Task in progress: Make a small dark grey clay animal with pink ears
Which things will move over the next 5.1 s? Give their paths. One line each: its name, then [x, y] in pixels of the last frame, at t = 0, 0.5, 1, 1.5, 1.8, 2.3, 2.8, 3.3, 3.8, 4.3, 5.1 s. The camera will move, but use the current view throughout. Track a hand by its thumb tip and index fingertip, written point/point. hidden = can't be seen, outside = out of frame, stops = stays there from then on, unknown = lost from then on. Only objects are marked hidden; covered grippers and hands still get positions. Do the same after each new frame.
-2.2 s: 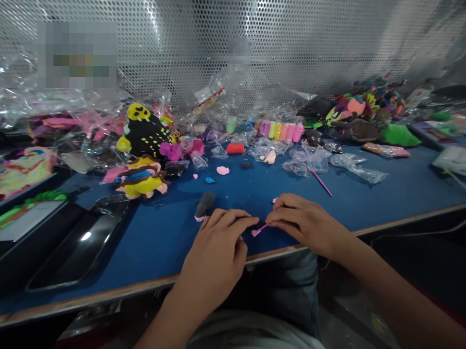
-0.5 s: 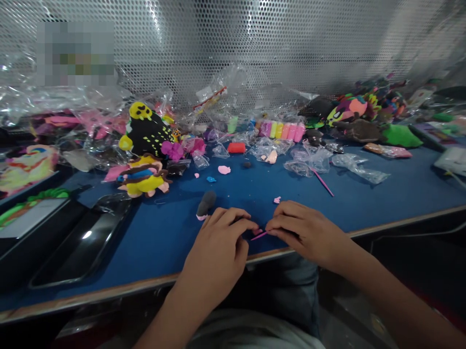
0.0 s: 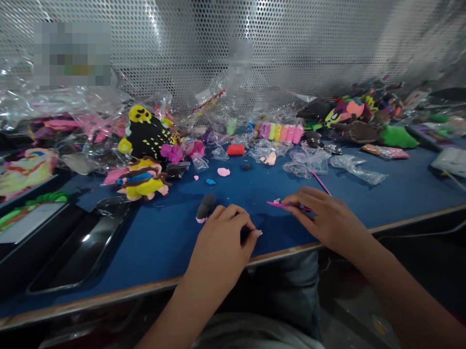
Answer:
magenta plastic clay knife: [290, 207] [299, 208] [283, 230] [283, 233] [295, 220] [297, 217] stops
small pink clay piece: [260, 233] [260, 233] [257, 234] [258, 233] [261, 230] [241, 214] [231, 229] [234, 225] [235, 231] [240, 231] [247, 235]
left hand: [253, 228]/[252, 236] [253, 228]/[253, 237] [249, 226]/[253, 230] [253, 231]/[255, 232] [257, 228]/[255, 232] [242, 212]/[240, 223] [230, 229]/[236, 235] [232, 219]/[237, 233] [233, 225]/[238, 232] [233, 235]/[244, 233] [251, 237]/[246, 239]
right hand: [289, 206]/[283, 206] [300, 208]/[294, 207] [277, 221]/[276, 231] [272, 226]/[272, 237] [290, 212]/[286, 218] [241, 225]/[243, 230] [233, 234]/[242, 256] [234, 230]/[232, 246] [241, 233]/[241, 254] [240, 236]/[226, 228] [239, 233]/[246, 236]

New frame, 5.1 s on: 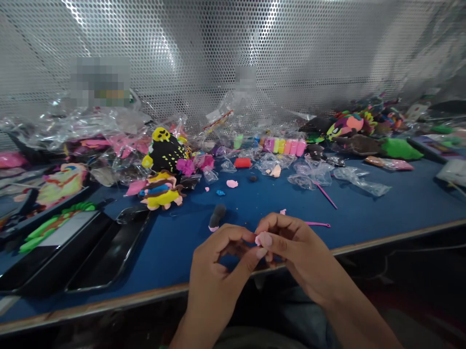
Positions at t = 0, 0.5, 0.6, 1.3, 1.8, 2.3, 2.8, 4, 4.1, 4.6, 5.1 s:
magenta plastic clay knife: [312, 224] [312, 224] [312, 224] [312, 224] [312, 224] [306, 221] [306, 225] [298, 223] stops
small pink clay piece: [258, 240] [256, 238] [256, 238] [255, 241] [260, 239] [256, 242] [248, 241] hidden hidden [237, 181] [237, 181]
larger flat pink clay lump: [232, 183] [232, 183] [232, 183] [232, 183] [232, 183] [232, 183] [232, 183] [232, 183] [232, 183] [234, 165] [235, 166]
left hand: [262, 242]/[257, 244] [258, 240]/[260, 248] [256, 241]/[257, 253] [246, 246]/[253, 242] [252, 240]/[262, 238] [250, 247]/[258, 244] [243, 246]/[249, 240] [229, 176]/[232, 172] [229, 179]/[230, 175] [230, 168]/[230, 168] [242, 170]/[237, 168]
right hand: [253, 237]/[258, 241] [263, 231]/[254, 236] [258, 237]/[257, 243] [254, 242]/[259, 245] [293, 214]/[292, 215] [302, 220]/[303, 222] [303, 222]/[305, 225] [249, 161]/[245, 160] [245, 158]/[241, 159] [236, 163]/[232, 169] [233, 165]/[237, 171]

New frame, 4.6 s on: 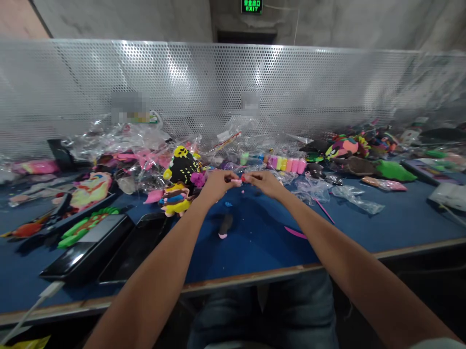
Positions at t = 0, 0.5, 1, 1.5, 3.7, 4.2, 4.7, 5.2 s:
larger flat pink clay lump: [242, 179] [244, 180] [244, 194] [248, 179] hidden hidden hidden hidden
left hand: [239, 182]/[238, 182] [250, 184]/[245, 182] [246, 188]/[244, 188] [247, 173]/[246, 178] unknown
right hand: [244, 178]/[240, 182] [242, 180]/[245, 184] [257, 166]/[256, 167] [246, 179]/[245, 176] [182, 188]/[174, 155] [191, 190]/[187, 160] [247, 163]/[244, 161] [240, 176]/[237, 176]

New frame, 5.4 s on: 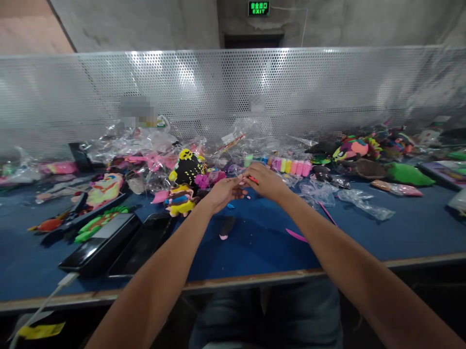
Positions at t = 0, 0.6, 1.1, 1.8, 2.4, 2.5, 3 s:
left hand: [245, 175]/[246, 183] [252, 210]/[252, 206] [249, 184]/[245, 179] [242, 176]/[244, 173] [236, 171]/[238, 169] [237, 171]/[239, 168] [241, 173]/[237, 175]
right hand: [242, 178]/[241, 181] [248, 172]/[250, 170] [245, 181]/[248, 181] [244, 173]/[240, 175] [247, 172]/[246, 178] [246, 173]/[245, 179] [244, 179]/[240, 175]

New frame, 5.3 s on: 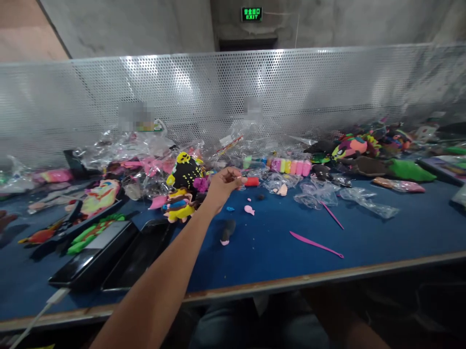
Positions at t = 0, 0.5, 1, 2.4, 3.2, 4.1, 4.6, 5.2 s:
magenta plastic clay knife: [316, 244] [316, 244] [316, 244] [312, 244] [304, 246] [302, 249] [297, 255] [294, 257]
small pink clay piece: [244, 179] [245, 172] [271, 208] [291, 246] [291, 248] [290, 247] [288, 250] [286, 253]
left hand: [249, 180]/[240, 177] [247, 176]/[247, 174] [283, 215]/[277, 213] [280, 260]/[288, 247] [280, 261]/[289, 247] [278, 259]/[289, 249] [276, 262]/[286, 260] [275, 262]/[287, 252]

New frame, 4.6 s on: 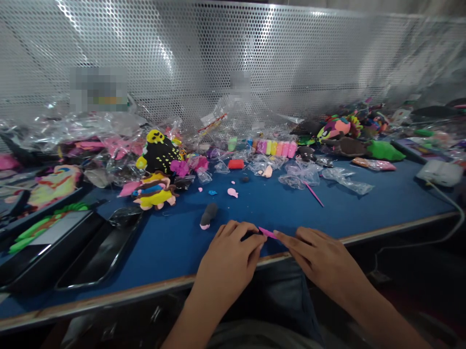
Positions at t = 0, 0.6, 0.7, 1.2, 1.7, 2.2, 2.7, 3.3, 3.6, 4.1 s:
magenta plastic clay knife: [275, 237] [272, 238] [271, 237] [279, 228] [274, 233] [273, 232] [278, 222] [283, 221] [273, 236] [284, 233]
left hand: [257, 244]/[267, 240] [256, 243]/[268, 233] [256, 243]/[268, 232] [255, 241]/[264, 229] [254, 241]/[267, 232] [253, 242]/[268, 232] [254, 243]/[268, 233] [254, 242]/[269, 231] [252, 239]/[261, 229] [251, 240]/[262, 235]
right hand: [291, 244]/[275, 233] [301, 254]/[273, 237] [296, 251]/[272, 236] [292, 238]/[279, 226] [292, 241]/[274, 230] [288, 239]/[271, 233] [290, 230]/[276, 222] [294, 229]/[280, 221] [287, 247]/[273, 237] [285, 231]/[275, 233]

